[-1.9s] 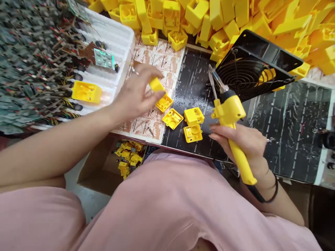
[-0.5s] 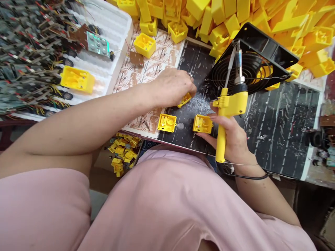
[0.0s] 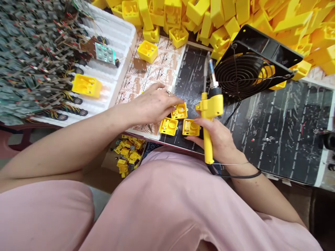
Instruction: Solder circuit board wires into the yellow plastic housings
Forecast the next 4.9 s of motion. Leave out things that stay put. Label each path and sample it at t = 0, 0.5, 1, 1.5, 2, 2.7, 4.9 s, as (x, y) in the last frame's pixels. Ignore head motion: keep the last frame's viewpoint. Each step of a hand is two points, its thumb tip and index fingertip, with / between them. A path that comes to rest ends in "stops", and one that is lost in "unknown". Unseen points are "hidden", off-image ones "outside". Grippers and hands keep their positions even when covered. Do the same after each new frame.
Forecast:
yellow soldering gun: (211, 107) (230, 100) (236, 96) (234, 90) (236, 90) (227, 70) (213, 140)
yellow plastic housing: hidden (166, 79) (195, 116) stops
wired green and brown circuit boards: (99, 52) (99, 52) (99, 52) (99, 52) (147, 45) (196, 97) hidden
left hand: (173, 103)/(181, 102) (170, 89)/(174, 74) (183, 126)/(191, 104) (144, 70)/(154, 75) (146, 43)/(148, 25) (189, 106)/(198, 98) (170, 120)/(168, 120)
right hand: (189, 136)/(193, 122) (198, 133)/(207, 118) (213, 122)/(212, 110) (219, 116)/(208, 106) (214, 114)/(207, 98) (192, 106)/(204, 94) (211, 149)/(223, 147)

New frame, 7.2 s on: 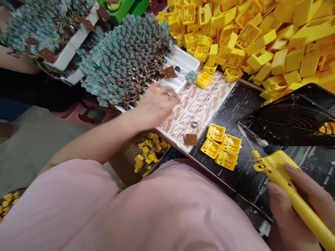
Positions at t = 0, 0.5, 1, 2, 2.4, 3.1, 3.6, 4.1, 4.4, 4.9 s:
yellow soldering gun: hidden (265, 158) (289, 147) (318, 102) (296, 111) (300, 120) (306, 119) (294, 124) (305, 126) (319, 127)
wired green and brown circuit boards: (191, 77) (199, 78) (209, 79) (251, 126) (240, 129) (233, 148) (229, 148) hidden hidden hidden
left hand: (170, 109)/(176, 104) (196, 88)/(214, 79) (206, 80)/(206, 77) (207, 104)/(212, 100) (259, 116)/(250, 124) (265, 149)/(231, 142) (258, 146)/(232, 139) (238, 143)/(230, 140) (254, 151)/(235, 143) (256, 149)/(233, 142)

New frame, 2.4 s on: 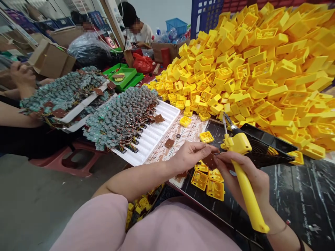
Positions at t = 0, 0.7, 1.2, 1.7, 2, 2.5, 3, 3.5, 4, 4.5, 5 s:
yellow soldering gun: (237, 144) (242, 150) (245, 149) (241, 153) (247, 153) (251, 153) (253, 155) (246, 156) (253, 159) hidden hidden
wired green and brown circuit boards: (210, 160) (209, 177) (207, 177) hidden hidden hidden hidden hidden hidden (183, 171) (183, 170)
left hand: (218, 150)/(221, 154) (230, 174)/(213, 171) (226, 172)/(213, 168) (217, 171)/(212, 169) (228, 176)/(216, 172) (228, 175)/(215, 171) (230, 174)/(213, 170) (224, 176)/(213, 175) (212, 167)/(209, 170) (199, 158)/(197, 162) (193, 161)/(193, 164)
right hand: (217, 159)/(220, 156) (222, 166)/(224, 161) (222, 167)/(227, 158) (217, 170)/(221, 162) (222, 168)/(224, 164) (224, 169)/(227, 162) (225, 169)/(230, 161) (222, 171)/(225, 166) (230, 173)/(231, 171) unknown

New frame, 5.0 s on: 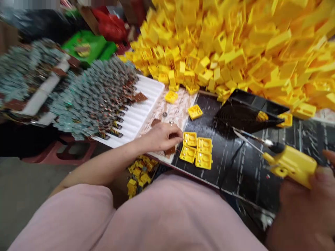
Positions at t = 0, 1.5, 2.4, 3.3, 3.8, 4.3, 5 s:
yellow soldering gun: hidden (208, 150) (198, 125) (205, 126) (218, 126) (249, 170) (216, 169)
yellow plastic housing: (189, 139) (189, 139) (189, 139) (194, 148) stops
wired green and brown circuit boards: (170, 149) (170, 150) (170, 150) (174, 156) (173, 153) hidden hidden
left hand: (180, 139)/(180, 142) (180, 136)/(181, 137) (183, 136)/(183, 138) (191, 141)/(192, 143) (191, 140)/(190, 143) (186, 144)/(185, 147) (185, 146)/(183, 148)

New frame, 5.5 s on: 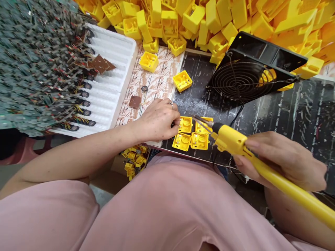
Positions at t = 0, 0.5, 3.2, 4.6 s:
yellow soldering gun: (230, 139) (241, 132) (223, 143) (221, 116)
yellow plastic housing: (185, 125) (185, 124) (184, 127) (121, 165)
left hand: (174, 124)/(172, 127) (175, 124)/(173, 126) (174, 127)/(170, 129) (155, 145)/(162, 123)
right hand: (229, 158)/(236, 146) (224, 149)/(256, 126) (229, 155)/(231, 145) (199, 159)/(203, 134)

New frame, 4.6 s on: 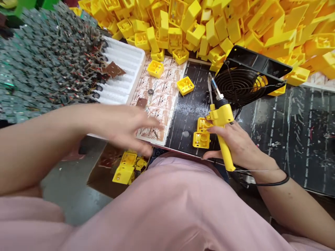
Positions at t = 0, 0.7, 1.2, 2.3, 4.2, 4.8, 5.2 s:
yellow soldering gun: (221, 116) (212, 115) (213, 114) (224, 113) (230, 147) (224, 142) (217, 145)
yellow plastic housing: (155, 68) (171, 94) (180, 109) (188, 116) stops
yellow plastic housing: (185, 86) (185, 86) (185, 86) (185, 86) (186, 132) stops
left hand: (161, 141)/(166, 123) (167, 83)/(170, 77) (172, 114)/(186, 106) (149, 107)/(149, 111) (175, 131)/(172, 137) (178, 129)/(175, 133) (176, 128)/(174, 131)
right hand: (201, 157)/(205, 132) (198, 144)/(199, 127) (198, 146)/(199, 128) (205, 134)/(208, 128) (239, 161)/(235, 160) (233, 154)/(240, 135) (221, 155)/(222, 153)

